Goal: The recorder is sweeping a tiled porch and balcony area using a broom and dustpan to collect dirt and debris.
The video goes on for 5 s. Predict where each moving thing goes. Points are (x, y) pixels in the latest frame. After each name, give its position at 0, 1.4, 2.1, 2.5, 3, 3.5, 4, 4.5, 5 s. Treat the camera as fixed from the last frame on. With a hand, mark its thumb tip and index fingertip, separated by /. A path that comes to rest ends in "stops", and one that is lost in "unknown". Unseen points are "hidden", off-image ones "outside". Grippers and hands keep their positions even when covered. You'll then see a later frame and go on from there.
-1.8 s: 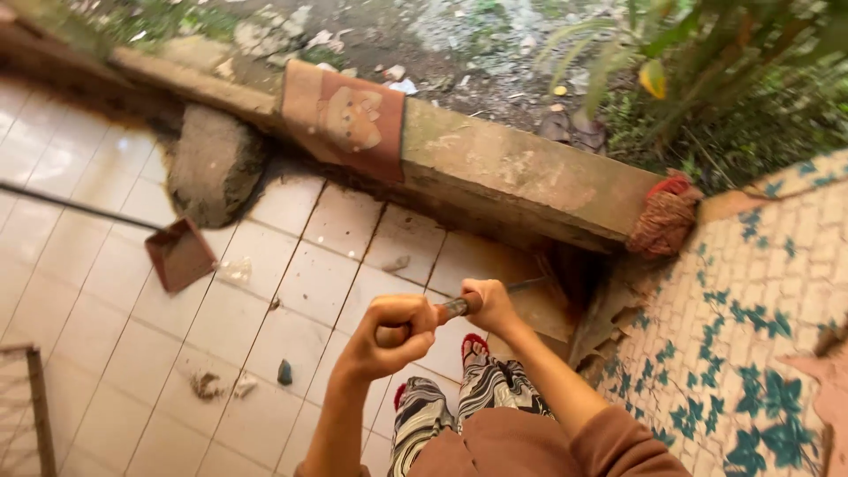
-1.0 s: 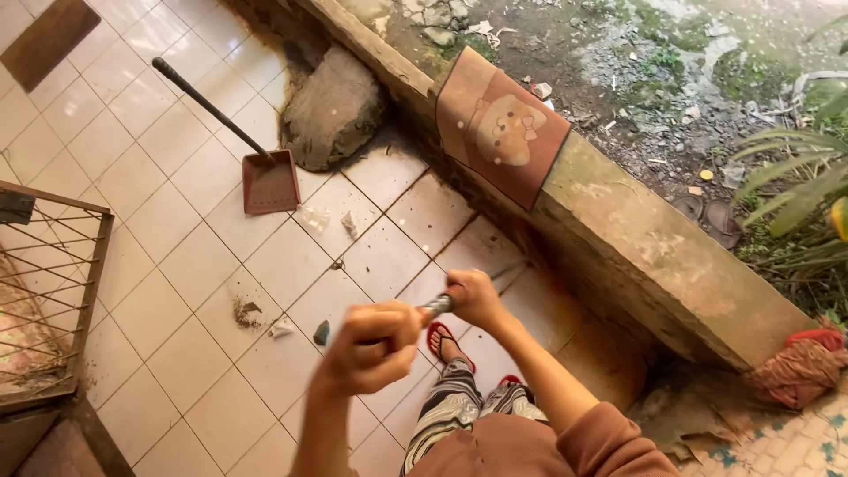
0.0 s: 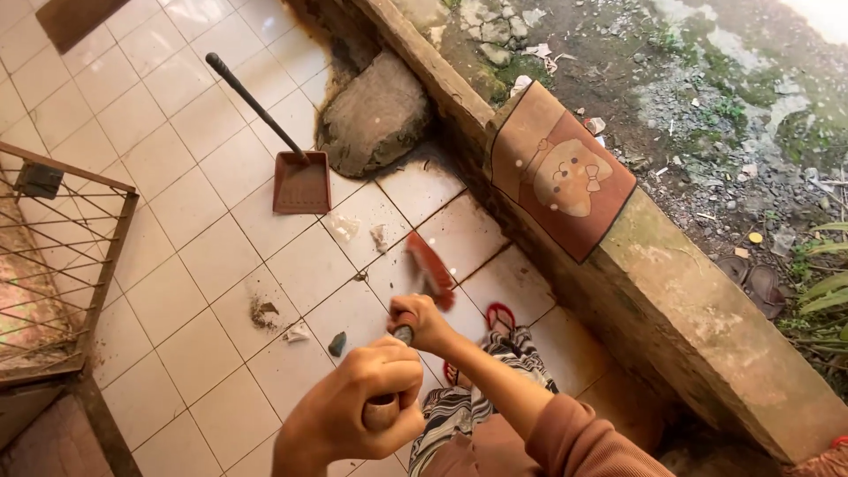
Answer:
red-bristled broom with metal handle: (405, 329) (331, 164) (321, 171) (316, 232) (302, 271) (245, 438) outside outside outside
left hand: (407, 409)/(386, 403) (307, 159)/(287, 168) (307, 165)/(287, 172) (301, 240)/(290, 254) (296, 295)/(284, 314) outside outside outside outside
right hand: (386, 326)/(401, 320) (339, 195)/(341, 193) (333, 202)/(337, 197) (332, 248)/(335, 249) (319, 273)/(322, 273) (282, 422)/(280, 403) (267, 472)/(278, 469) outside outside

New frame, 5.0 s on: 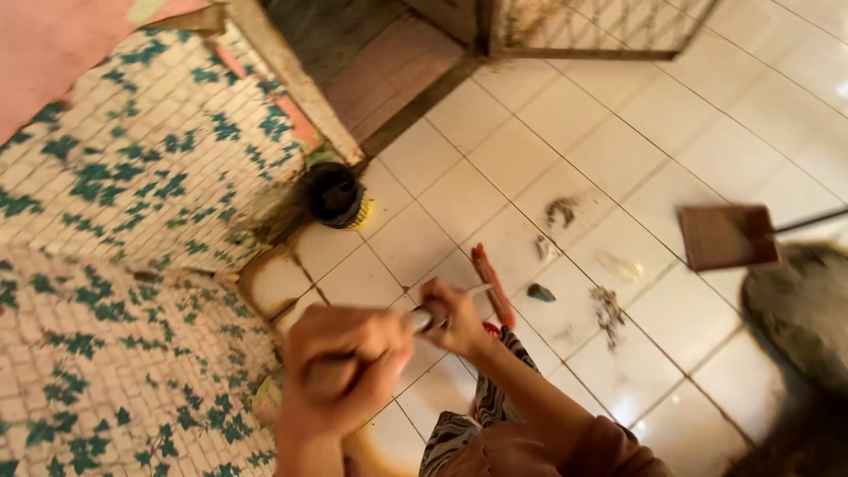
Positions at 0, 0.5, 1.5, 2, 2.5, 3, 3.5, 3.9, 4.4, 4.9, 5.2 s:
red-bristled broom with metal handle: (432, 314) (321, 249) (314, 156) (235, 100) (254, 107) (238, 112) (310, 106) (299, 45) outside outside outside
left hand: (408, 346)/(365, 367) (381, 271)/(361, 273) (270, 130)/(260, 135) (214, 99)/(189, 95) (258, 116)/(240, 110) (144, 57)/(131, 70) (269, 81)/(255, 81) outside outside outside outside
right hand: (419, 319)/(426, 301) (321, 281)/(326, 271) (335, 183)/(338, 181) (293, 146)/(299, 150) (298, 129)/(297, 134) (275, 139)/(287, 143) (318, 141)/(331, 137) (318, 88)/(319, 82) (369, 13)/(377, 19) outside outside

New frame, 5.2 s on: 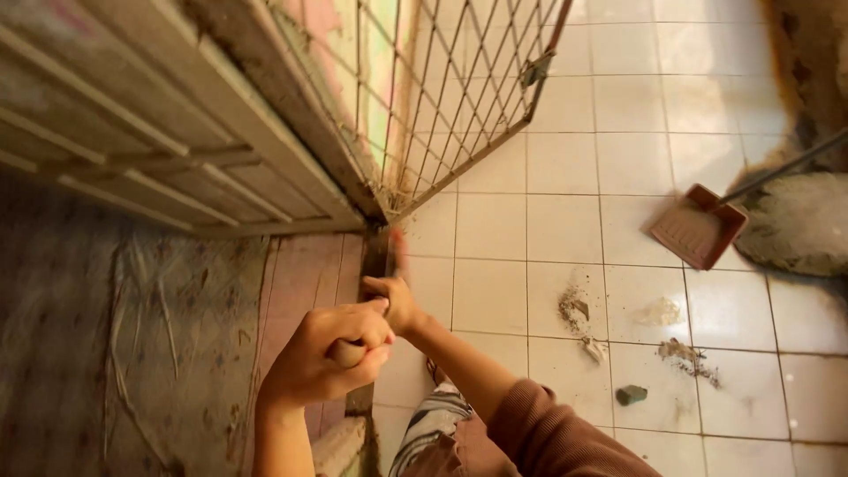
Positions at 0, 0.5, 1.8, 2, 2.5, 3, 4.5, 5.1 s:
red-bristled broom with metal handle: (379, 302) (483, 174) outside outside outside outside outside outside
left hand: (382, 353)/(370, 353) (440, 135)/(426, 145) outside outside outside outside outside outside
right hand: (364, 310)/(374, 302) (466, 192)/(479, 196) outside outside outside outside outside outside

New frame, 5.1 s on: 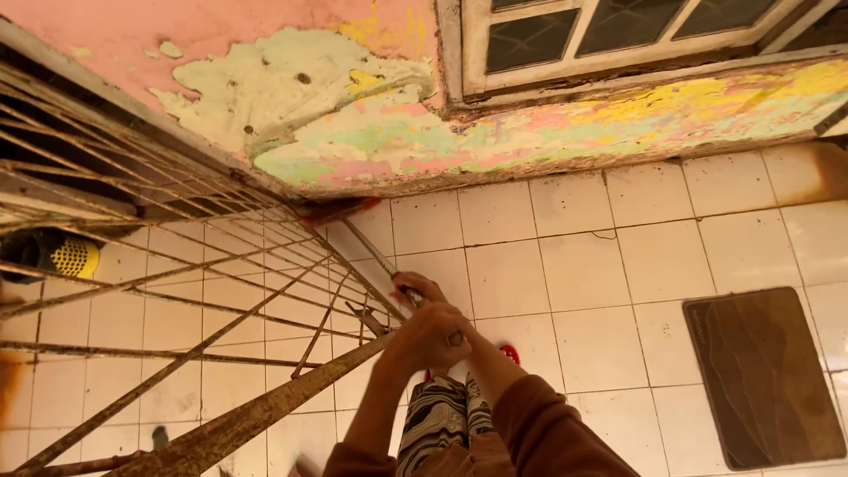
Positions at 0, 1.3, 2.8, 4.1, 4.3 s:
red-bristled broom with metal handle: (401, 284) (552, 227) (674, 295) (813, 175) outside
left hand: (460, 346)/(448, 345) (591, 324)/(567, 311) (776, 326)/(733, 311) outside outside
right hand: (392, 285)/(400, 282) (520, 231)/(531, 242) (622, 262)/(628, 268) (765, 174)/(760, 186) (831, 116)/(838, 129)

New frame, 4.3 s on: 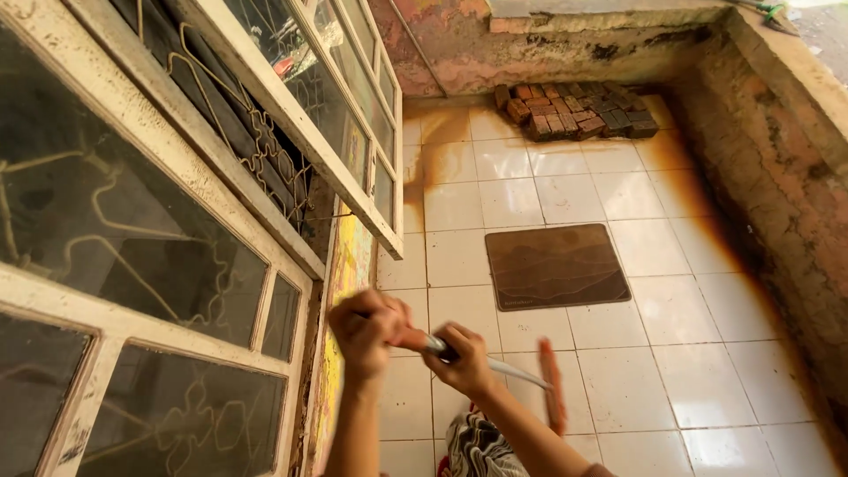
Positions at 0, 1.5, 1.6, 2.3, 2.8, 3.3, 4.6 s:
red-bristled broom with metal handle: (445, 350) (552, 226) (568, 219) (647, 149) (692, 133) (680, 132) (480, 57)
left hand: (390, 312)/(382, 334) (549, 189)/(540, 187) (553, 184)/(546, 184) (660, 83)/(650, 83) (725, 69)/(714, 65) (715, 90)/(709, 83) outside/(477, 1)
right hand: (426, 351)/(437, 348) (530, 255)/(538, 253) (546, 247)/(557, 245) (605, 192)/(615, 192) (639, 176)/(650, 175) (637, 166)/(642, 168) (455, 101)/(463, 102)

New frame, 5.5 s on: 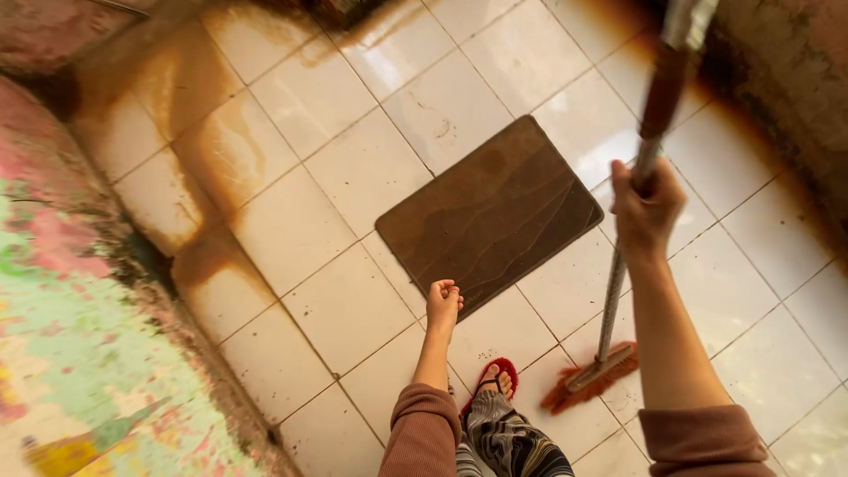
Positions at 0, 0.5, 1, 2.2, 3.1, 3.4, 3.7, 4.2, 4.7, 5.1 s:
red-bristled broom with metal handle: (632, 212) (567, 194) (615, 209) hidden hidden hidden outside hidden hidden hidden
brown floor mat: (488, 219) (488, 219) (497, 191) (743, 59) outside outside outside stops
left hand: (453, 290)/(453, 283) (433, 299)/(419, 295) (507, 211)/(499, 230) outside unknown
right hand: (618, 166)/(630, 183) (551, 190)/(559, 195) (598, 199)/(606, 206) unknown

